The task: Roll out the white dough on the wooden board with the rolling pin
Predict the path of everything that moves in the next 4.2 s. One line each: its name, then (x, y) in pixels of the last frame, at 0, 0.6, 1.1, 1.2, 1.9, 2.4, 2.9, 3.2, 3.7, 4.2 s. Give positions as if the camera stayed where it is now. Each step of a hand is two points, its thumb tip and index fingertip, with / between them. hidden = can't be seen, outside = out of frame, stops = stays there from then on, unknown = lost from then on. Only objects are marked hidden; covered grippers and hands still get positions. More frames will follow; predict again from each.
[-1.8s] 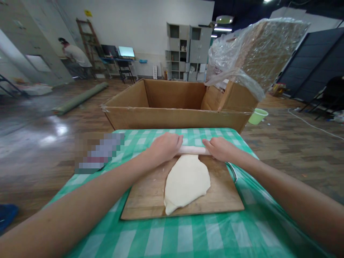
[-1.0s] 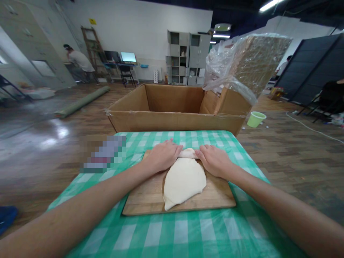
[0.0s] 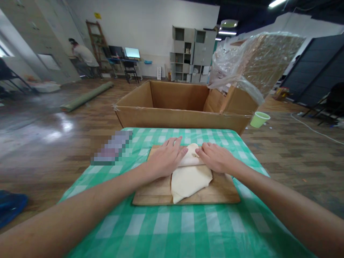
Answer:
wooden rolling pin: (190, 161) (188, 160) (192, 174) (193, 175) (191, 162) (193, 179) (194, 179) (192, 162) (192, 168) (193, 187)
left hand: (185, 153)/(184, 144) (185, 151)/(182, 144) (186, 173)/(182, 156) (187, 176)/(182, 156) (184, 153)/(185, 146) (189, 184)/(182, 158) (189, 181)/(183, 158) (186, 156)/(188, 149) (188, 160)/(184, 150) (191, 214)/(180, 171)
right hand: (198, 155)/(199, 155) (195, 151)/(201, 141) (197, 176)/(203, 154) (197, 179)/(203, 155) (197, 153)/(196, 146) (198, 190)/(205, 161) (202, 183)/(204, 158) (197, 153)/(195, 145) (198, 163)/(201, 150) (201, 215)/(207, 173)

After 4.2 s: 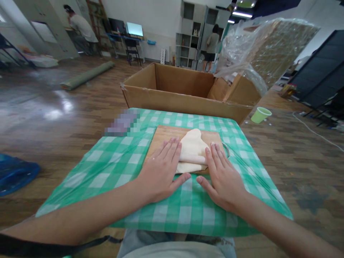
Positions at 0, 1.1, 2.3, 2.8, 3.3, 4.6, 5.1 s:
wooden rolling pin: (192, 159) (192, 143) (192, 134) (190, 135) (190, 138) (192, 135) (192, 132)
left hand: (190, 177)/(182, 146) (191, 135)/(189, 127) (189, 126)/(185, 123) (188, 127)/(186, 126) (188, 134)/(185, 128) (192, 127)/(185, 117) (193, 121)/(186, 115)

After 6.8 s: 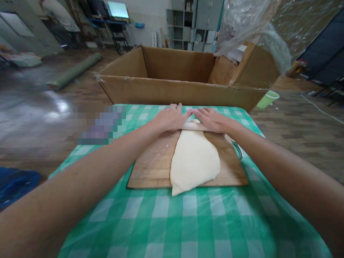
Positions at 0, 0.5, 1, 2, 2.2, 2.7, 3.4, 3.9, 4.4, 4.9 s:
wooden rolling pin: (193, 127) (193, 134) (194, 150) (221, 127) (199, 133) (199, 131) (199, 126) (199, 132) (198, 129) (196, 123)
white dough: (194, 158) (194, 158) (193, 165) (184, 169) (180, 176) (181, 168) stops
left hand: (191, 115)/(187, 109) (192, 125)/(185, 118) (188, 173)/(184, 142) (151, 200)/(163, 195) (169, 160)/(179, 148) (195, 121)/(194, 110) (196, 116)/(195, 114) (195, 127)/(192, 118) (196, 121)/(192, 111) (194, 115)/(193, 113)
right hand: (194, 118)/(192, 113) (196, 128)/(202, 118) (198, 186)/(203, 148) (236, 136)/(236, 149) (218, 136)/(219, 144) (209, 126)/(211, 126) (209, 120)/(209, 118) (209, 130)/(210, 121) (206, 124)/(204, 120) (202, 118)/(201, 115)

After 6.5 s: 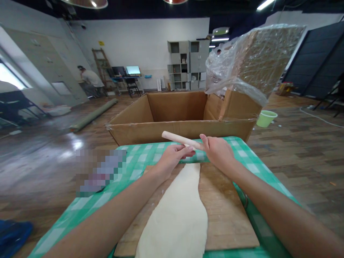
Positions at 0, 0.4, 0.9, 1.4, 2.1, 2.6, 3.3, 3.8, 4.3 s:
wooden rolling pin: (191, 143) (191, 142) (198, 135) (192, 137) (189, 169) (187, 184) (190, 166) (188, 188) (189, 166)
white dough: (176, 216) (176, 216) (176, 220) (175, 222) (174, 228) (173, 230) (177, 224) (172, 235) (175, 227)
left hand: (194, 148)/(195, 152) (193, 146)/(194, 150) (197, 159)/(194, 164) (173, 168)/(175, 170) (179, 164)/(181, 159) (180, 195)/(182, 169) (180, 162)/(184, 155) (182, 204)/(182, 172) (182, 161)/(184, 152)
right hand: (201, 136)/(205, 148) (202, 137)/(209, 144) (211, 130)/(215, 140) (207, 129)/(210, 143) (196, 158)/(205, 166) (199, 196)/(198, 175) (196, 159)/(198, 155) (200, 205)/(201, 173) (195, 162)/(200, 155)

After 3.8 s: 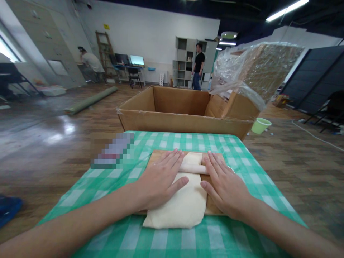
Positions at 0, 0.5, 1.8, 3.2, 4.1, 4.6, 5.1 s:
wooden rolling pin: (192, 168) (191, 154) (201, 130) (212, 144) (203, 160) (202, 158) (195, 157)
white dough: (180, 197) (179, 196) (186, 184) (187, 183) (189, 184) (185, 188) (189, 183)
left hand: (187, 179)/(187, 156) (186, 149)/(187, 143) (173, 198)/(180, 192) (184, 198)/(191, 171) (188, 174)/(195, 166) (188, 172)/(183, 168) (192, 173)/(189, 161)
right hand: (201, 182)/(203, 158) (197, 150)/(201, 146) (201, 149)/(207, 150) (209, 159)/(219, 168) (209, 166)/(213, 167) (206, 164)/(209, 165) (196, 167)/(196, 163)

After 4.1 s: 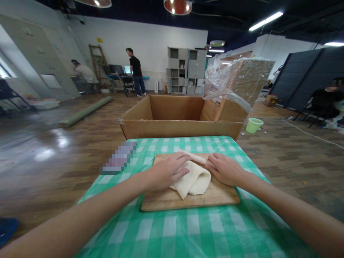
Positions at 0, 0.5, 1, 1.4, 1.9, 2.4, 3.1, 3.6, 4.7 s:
wooden rolling pin: (202, 161) (200, 159) (194, 158) (196, 161) (190, 167) (188, 159) (190, 166) (189, 157) (188, 160)
left hand: (189, 172)/(195, 165) (189, 171)/(184, 168) (192, 172)/(189, 162) (186, 184)/(188, 166) (188, 163)/(187, 154) (184, 155)/(187, 152) (177, 162)/(171, 166) (175, 152)/(175, 154) (177, 154)/(174, 158)
right hand: (207, 165)/(210, 166) (204, 163)/(207, 165) (196, 166)/(195, 163) (198, 169)/(190, 159) (191, 164)/(195, 162) (193, 155)/(190, 156) (201, 159)/(205, 162) (201, 153)/(203, 157) (195, 150)/(202, 159)

